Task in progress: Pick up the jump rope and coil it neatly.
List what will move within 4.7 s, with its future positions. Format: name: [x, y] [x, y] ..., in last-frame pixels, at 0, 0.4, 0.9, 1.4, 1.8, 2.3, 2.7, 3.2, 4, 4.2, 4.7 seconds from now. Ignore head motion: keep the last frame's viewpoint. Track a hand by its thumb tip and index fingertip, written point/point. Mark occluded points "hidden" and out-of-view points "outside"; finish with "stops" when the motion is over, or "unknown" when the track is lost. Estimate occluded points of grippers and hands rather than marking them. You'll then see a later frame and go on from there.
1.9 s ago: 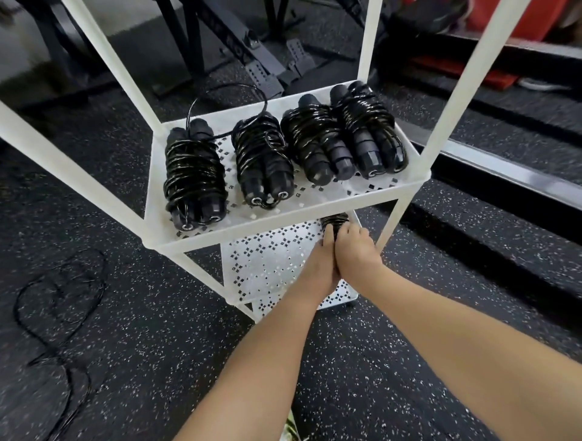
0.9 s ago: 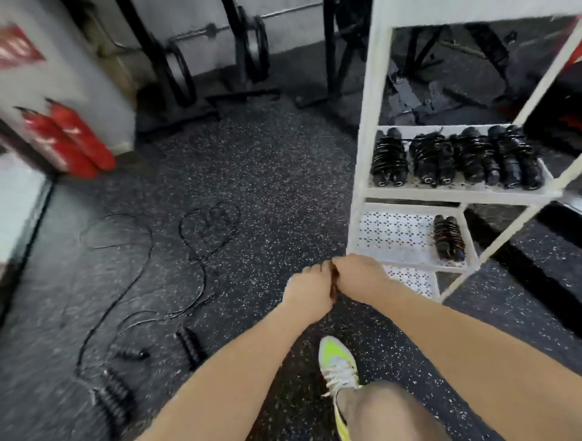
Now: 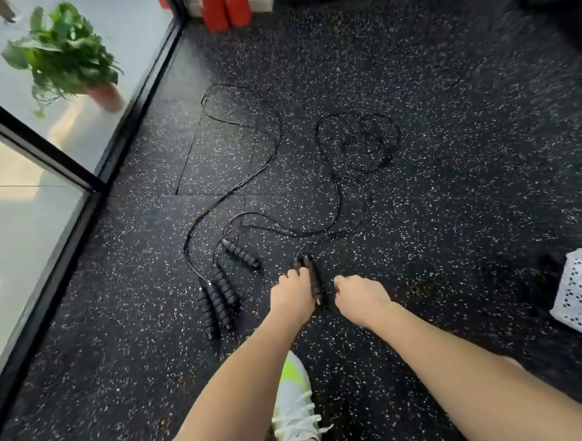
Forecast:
black jump rope with foam handles: [312, 275] [310, 266] [362, 248] outside outside outside outside outside hidden outside outside
left hand: [307, 293]/[302, 277] [327, 276]/[292, 258] [379, 269]/[352, 244] outside outside outside outside outside outside outside unknown
right hand: [341, 292]/[341, 290] [347, 284]/[346, 281] [380, 254]/[370, 215] outside outside outside unknown

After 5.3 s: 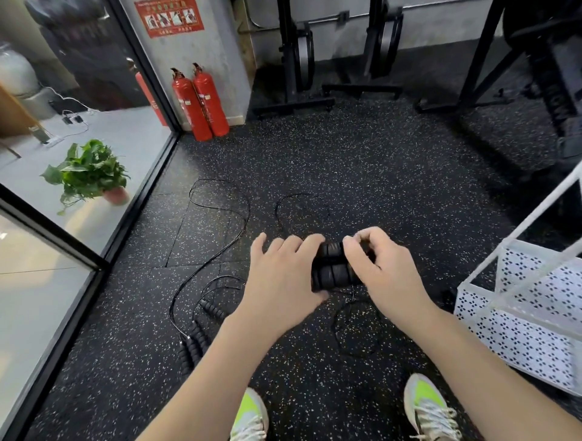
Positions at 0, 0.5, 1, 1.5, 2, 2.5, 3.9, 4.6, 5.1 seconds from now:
black jump rope with foam handles: [333, 266] [319, 247] [316, 264] [322, 292] [325, 245] [317, 245] [315, 244] [339, 288] [334, 257]
left hand: [329, 292]/[323, 242] [311, 266]/[302, 261] [292, 267]/[295, 257] [289, 296]/[303, 272] [291, 259]/[299, 231] [286, 242]/[296, 226] [280, 244]/[288, 231] [304, 278]/[312, 266] [300, 258]/[309, 237]
right hand: [347, 239]/[349, 251] [347, 245]/[340, 273] [321, 285]/[332, 293] [333, 277]/[339, 269] [335, 263]/[323, 273] [326, 268]/[330, 282] [317, 283]/[327, 300] [342, 273]/[342, 261] [338, 274]/[331, 282]

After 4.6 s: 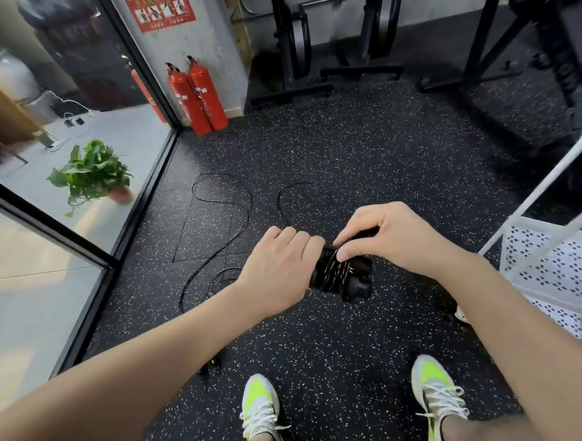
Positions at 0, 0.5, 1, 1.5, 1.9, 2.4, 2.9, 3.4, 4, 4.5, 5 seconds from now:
black jump rope with foam handles: [335, 272] [329, 242] [311, 232] [333, 276] [335, 268] [323, 234] [341, 276] [350, 276] [333, 250] [339, 246] [348, 309]
left hand: [301, 264]/[308, 252] [295, 245]/[303, 223] [279, 242]/[283, 215] [305, 275]/[315, 254] [313, 270]/[320, 244] [288, 244]/[302, 219] [301, 268]/[316, 254] [321, 265]/[337, 247] [315, 262]/[310, 247] [307, 278]/[311, 242] [321, 324]/[337, 286]
right hand: [336, 257]/[335, 245] [334, 259]/[327, 267] [310, 272]/[318, 287] [331, 253]/[333, 242] [333, 249]/[331, 250] [309, 281]/[315, 289] [321, 260]/[329, 255] [346, 242]/[348, 244] [330, 280]/[326, 292] [329, 276]/[337, 288] [353, 322]/[349, 311]

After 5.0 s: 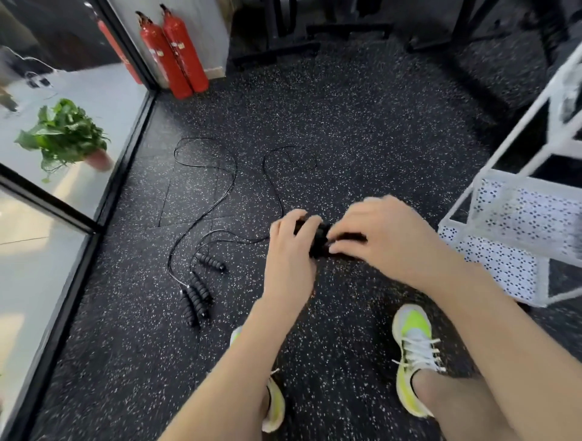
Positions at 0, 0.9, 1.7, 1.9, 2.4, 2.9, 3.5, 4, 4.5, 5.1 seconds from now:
black jump rope with foam handles: [324, 240] [332, 193] [319, 173] [320, 173] [295, 187] [268, 183] [275, 186] [272, 180] [294, 173] [285, 169]
left hand: [300, 258]/[315, 223] [295, 215]/[299, 163] [325, 229]/[293, 175] [311, 212]/[301, 176] [315, 197]/[284, 161] [283, 173]/[271, 172] [291, 173]/[286, 180] [279, 168]/[272, 161] [300, 183]/[290, 165] [287, 172]/[286, 170]
right hand: [327, 245]/[323, 238] [341, 229]/[337, 233] [306, 189]/[304, 217] [317, 190]/[322, 213] [302, 215]/[310, 219] [299, 216]/[289, 203] [293, 223]/[283, 198] [295, 220]/[293, 204] [299, 213]/[299, 207] [313, 192]/[310, 191]

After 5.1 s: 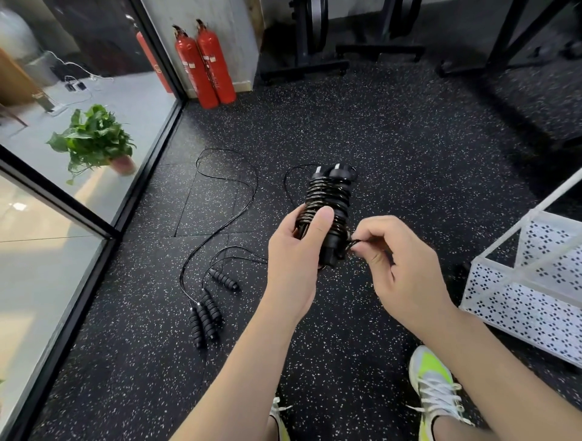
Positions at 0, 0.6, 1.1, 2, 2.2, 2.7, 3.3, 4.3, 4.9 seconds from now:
black jump rope with foam handles: [326, 209] [338, 208] [345, 212] [364, 221] [365, 232] [369, 243] [365, 244] [367, 226] [372, 213]
left hand: [329, 213]/[325, 207] [348, 255]/[325, 201] [355, 255]/[330, 204] [359, 250]/[333, 210] [358, 264]/[347, 224] [359, 278]/[354, 231] [359, 274]/[358, 239] [352, 260]/[353, 225] [358, 252]/[350, 217]
right hand: [360, 240]/[356, 238] [349, 242]/[350, 225] [355, 241]/[344, 228] [370, 254]/[365, 254] [369, 259]/[356, 260] [370, 270]/[361, 271] [370, 268]/[365, 269] [374, 252]/[382, 251] [389, 231]/[388, 227]

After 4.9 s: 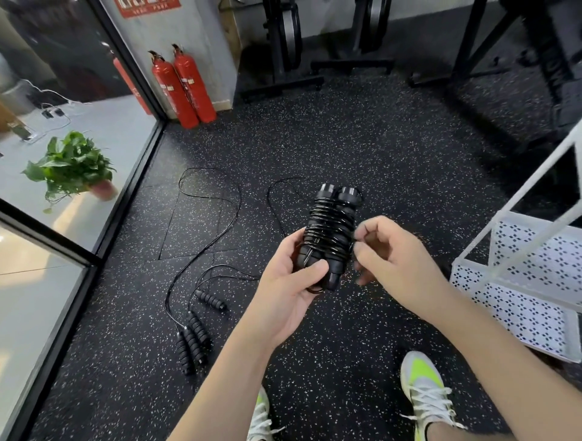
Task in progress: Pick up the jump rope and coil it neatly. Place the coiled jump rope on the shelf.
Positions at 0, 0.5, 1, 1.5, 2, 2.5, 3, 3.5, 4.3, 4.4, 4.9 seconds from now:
black jump rope with foam handles: [329, 235] [559, 275] outside outside outside outside hidden hidden hidden hidden hidden
black jump rope with foam handles: [210, 300] [210, 300] [210, 300] [210, 300] [210, 300] [210, 300] [210, 300] [210, 300] [198, 296] [200, 294] [206, 284]
left hand: [328, 269]/[320, 234] [537, 336]/[485, 239] outside outside outside [380, 326]/[373, 305] [206, 352]/[200, 347] [209, 327]/[202, 320] [211, 294]/[204, 291] [221, 292]/[206, 289] [231, 297]/[208, 279]
right hand: [357, 246]/[354, 243] [511, 282]/[538, 278] outside outside outside [406, 311]/[405, 311] [232, 347]/[237, 344] [235, 325]/[239, 324] [240, 325]/[243, 324] [242, 325]/[245, 324] [253, 307]/[254, 302]

